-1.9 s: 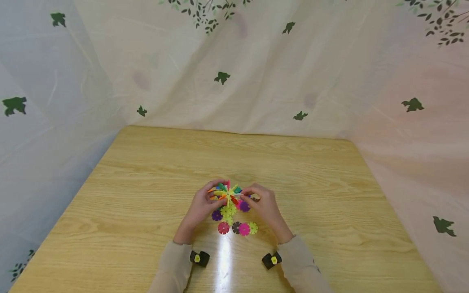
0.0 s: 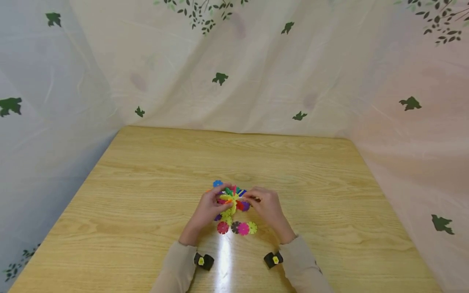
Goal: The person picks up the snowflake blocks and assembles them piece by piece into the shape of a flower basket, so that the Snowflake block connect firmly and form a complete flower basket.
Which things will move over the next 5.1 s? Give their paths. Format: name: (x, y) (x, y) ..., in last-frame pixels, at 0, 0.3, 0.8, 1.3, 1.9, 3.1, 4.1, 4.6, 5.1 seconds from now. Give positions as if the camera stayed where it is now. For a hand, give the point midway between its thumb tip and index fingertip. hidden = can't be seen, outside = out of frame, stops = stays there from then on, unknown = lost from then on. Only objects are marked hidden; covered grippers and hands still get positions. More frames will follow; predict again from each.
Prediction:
multicolored snowflake block assembly: (233, 199) (234, 199) (234, 196) (234, 196) (230, 198) (223, 193) (225, 200) (226, 200) (230, 201)
purple snowflake block: (245, 206) (245, 206) (245, 206) (245, 206) (245, 206) (241, 188) (239, 196) (239, 197) (243, 194)
right hand: (243, 198) (243, 199) (244, 196) (244, 196) (242, 198) (244, 187) (240, 193) (241, 194) (246, 189)

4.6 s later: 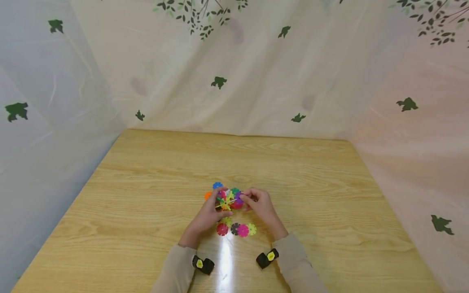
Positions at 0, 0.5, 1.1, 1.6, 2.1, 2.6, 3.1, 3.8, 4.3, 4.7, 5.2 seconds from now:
multicolored snowflake block assembly: (226, 201) (231, 203) (231, 204) (228, 202) (229, 203) (227, 203) (228, 203) (232, 204) (236, 210) (236, 213) (216, 200)
purple snowflake block: (239, 198) (243, 195) (239, 194) (233, 189) (235, 191) (234, 191) (234, 191) (234, 189) (232, 196) (230, 199) (209, 188)
brown snowflake block: (253, 204) (253, 204) (253, 204) (255, 204) (246, 198) (238, 198) (239, 198) (242, 195) (242, 197) (241, 200) (220, 186)
left hand: (232, 199) (236, 199) (235, 202) (231, 199) (233, 201) (233, 200) (232, 200) (235, 199) (236, 206) (239, 210) (220, 198)
right hand: (241, 196) (246, 190) (250, 190) (254, 204) (248, 194) (243, 197) (243, 197) (248, 192) (248, 193) (246, 194) (242, 195)

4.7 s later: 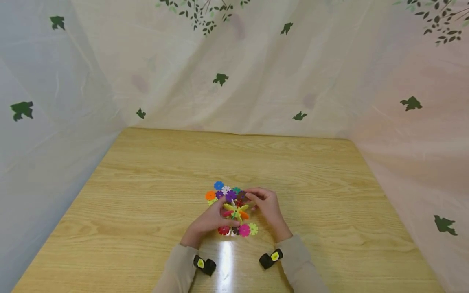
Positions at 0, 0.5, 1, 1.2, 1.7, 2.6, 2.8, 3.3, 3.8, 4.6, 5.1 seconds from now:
multicolored snowflake block assembly: (236, 210) (217, 196) (223, 198) (224, 199) (225, 201) (229, 203) (231, 207) (230, 208) (217, 201) (224, 203) (224, 204)
purple snowflake block: (231, 196) (210, 185) (215, 186) (217, 187) (219, 188) (221, 194) (221, 199) (215, 206) (203, 200) (208, 203) (210, 202)
brown snowflake block: (242, 197) (221, 182) (226, 184) (228, 185) (230, 188) (230, 188) (229, 192) (223, 196) (209, 189) (215, 192) (217, 193)
dark blue snowflake block: hidden (245, 194) (239, 190) (237, 191) (237, 195) (240, 192) (239, 195) (233, 194) (219, 187) (224, 189) (226, 190)
dark blue snowflake block: hidden hidden hidden hidden hidden hidden hidden hidden (246, 193) (238, 195) (236, 198)
left hand: (239, 208) (221, 195) (226, 196) (227, 197) (229, 199) (229, 200) (234, 205) (231, 207) (215, 199) (225, 203) (226, 204)
right hand: (247, 191) (243, 193) (243, 186) (241, 189) (240, 193) (242, 188) (241, 189) (242, 189) (246, 192) (240, 189) (236, 194)

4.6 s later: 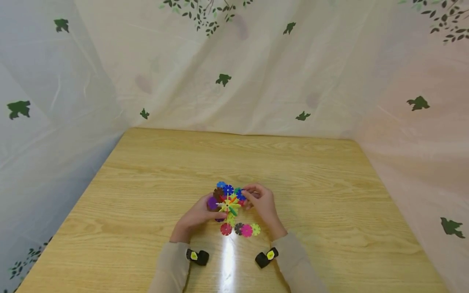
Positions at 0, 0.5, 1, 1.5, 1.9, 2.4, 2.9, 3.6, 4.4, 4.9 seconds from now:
multicolored snowflake block assembly: (227, 204) (228, 205) (229, 205) (219, 197) (221, 197) (223, 196) (225, 196) (225, 198) (229, 198) (233, 203)
purple snowflake block: (212, 203) (214, 203) (215, 204) (206, 200) (208, 200) (211, 200) (213, 202) (214, 203) (217, 204) (226, 213)
brown snowflake block: (218, 193) (220, 194) (222, 193) (207, 190) (209, 190) (212, 189) (214, 190) (215, 192) (217, 193) hidden
dark blue snowflake block: (228, 190) (230, 190) (230, 190) (216, 184) (217, 184) (219, 183) (222, 184) (221, 185) (223, 186) (226, 193)
dark blue snowflake block: (241, 195) (239, 199) (240, 198) (228, 186) (229, 186) (231, 184) (233, 185) (232, 187) (234, 186) (235, 190)
light blue snowflake block: hidden hidden hidden (248, 196) (250, 195) (244, 191) (241, 192) (239, 195) (241, 194) (244, 194)
left hand: (229, 204) (230, 205) (230, 203) (222, 197) (223, 195) (226, 194) (228, 194) (229, 198) (229, 197) (231, 202)

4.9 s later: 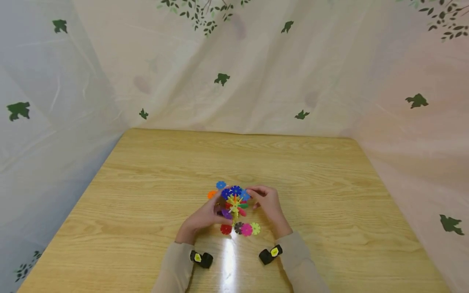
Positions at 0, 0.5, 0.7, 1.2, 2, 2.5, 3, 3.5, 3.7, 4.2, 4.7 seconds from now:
multicolored snowflake block assembly: (234, 204) (235, 208) (235, 209) (234, 210) (226, 197) (225, 195) (226, 197) (228, 198) stops
purple snowflake block: (227, 214) (230, 220) (232, 221) (232, 224) (223, 211) (222, 210) (223, 211) (225, 213) (226, 213) stops
brown snowflake block: hidden hidden hidden (222, 215) (215, 202) (214, 201) (215, 203) hidden hidden hidden hidden
dark blue snowflake block: (226, 194) (226, 200) (226, 201) (224, 204) (215, 190) (213, 190) (215, 192) (217, 193) (219, 193) stops
dark blue snowflake block: (236, 190) (235, 194) (234, 195) (230, 197) (222, 185) (221, 183) (222, 185) (224, 186) stops
light blue snowflake block: (245, 195) (244, 196) (244, 198) (241, 197) (232, 185) (231, 182) (232, 184) (235, 186) stops
pink snowflake block: (242, 202) (242, 202) (242, 202) (242, 202) (242, 202) (245, 200) (246, 193) (243, 194) stops
left hand: (232, 203) (234, 205) (234, 206) (236, 212) (223, 199) (223, 198) (225, 198) stops
right hand: (247, 189) (247, 190) (246, 191) (245, 190) (240, 199) (244, 198) (248, 188) (244, 190) stops

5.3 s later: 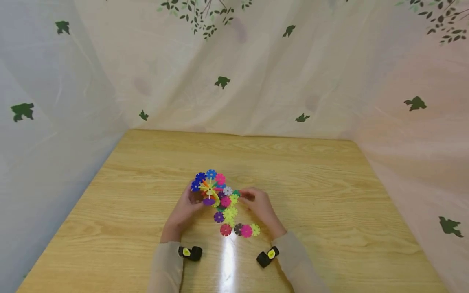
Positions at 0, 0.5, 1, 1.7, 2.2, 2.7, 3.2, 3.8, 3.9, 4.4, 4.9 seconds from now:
multicolored snowflake block assembly: (209, 188) (210, 190) (218, 193) (224, 194) (226, 193) (227, 194) (227, 194) (231, 198) (232, 199) (230, 195) (229, 194)
purple snowflake block: (209, 202) (210, 204) (219, 208) (223, 209) (226, 208) (228, 210) (227, 210) (228, 214) (228, 215) (229, 211) (228, 210)
brown snowflake block: (196, 197) (198, 199) (207, 202) hidden hidden hidden hidden hidden hidden hidden hidden
dark blue snowflake block: (196, 186) (197, 187) (204, 190) (211, 192) (213, 191) (216, 193) (215, 193) (219, 195) (220, 195) (218, 192) (217, 192)
dark blue snowflake block: (201, 177) (202, 178) (209, 182) (216, 183) (217, 182) (220, 184) (219, 183) (225, 187) (226, 188) (223, 183) (222, 183)
light blue snowflake block: (211, 174) (213, 176) (220, 178) (226, 181) (227, 179) (229, 180) (229, 180) (235, 185) (236, 186) (232, 181) (232, 180)
pink snowflake block: (221, 179) (222, 181) (229, 183) (235, 186) (235, 185) (237, 186) (238, 187) (242, 191) (243, 193) (240, 188) (240, 186)
yellow snowflake block: (234, 199) (235, 198) (236, 192) (237, 198) (238, 196) (239, 198) (239, 198) (242, 203) (244, 204) (241, 200) (242, 198)
left hand: (208, 190) (209, 191) (215, 195) (218, 195) (221, 194) (223, 195) stops
right hand: (239, 195) (238, 195) (240, 191) (240, 199) (241, 197) (242, 199) (243, 199) (247, 205) (247, 206) (244, 202) (244, 199)

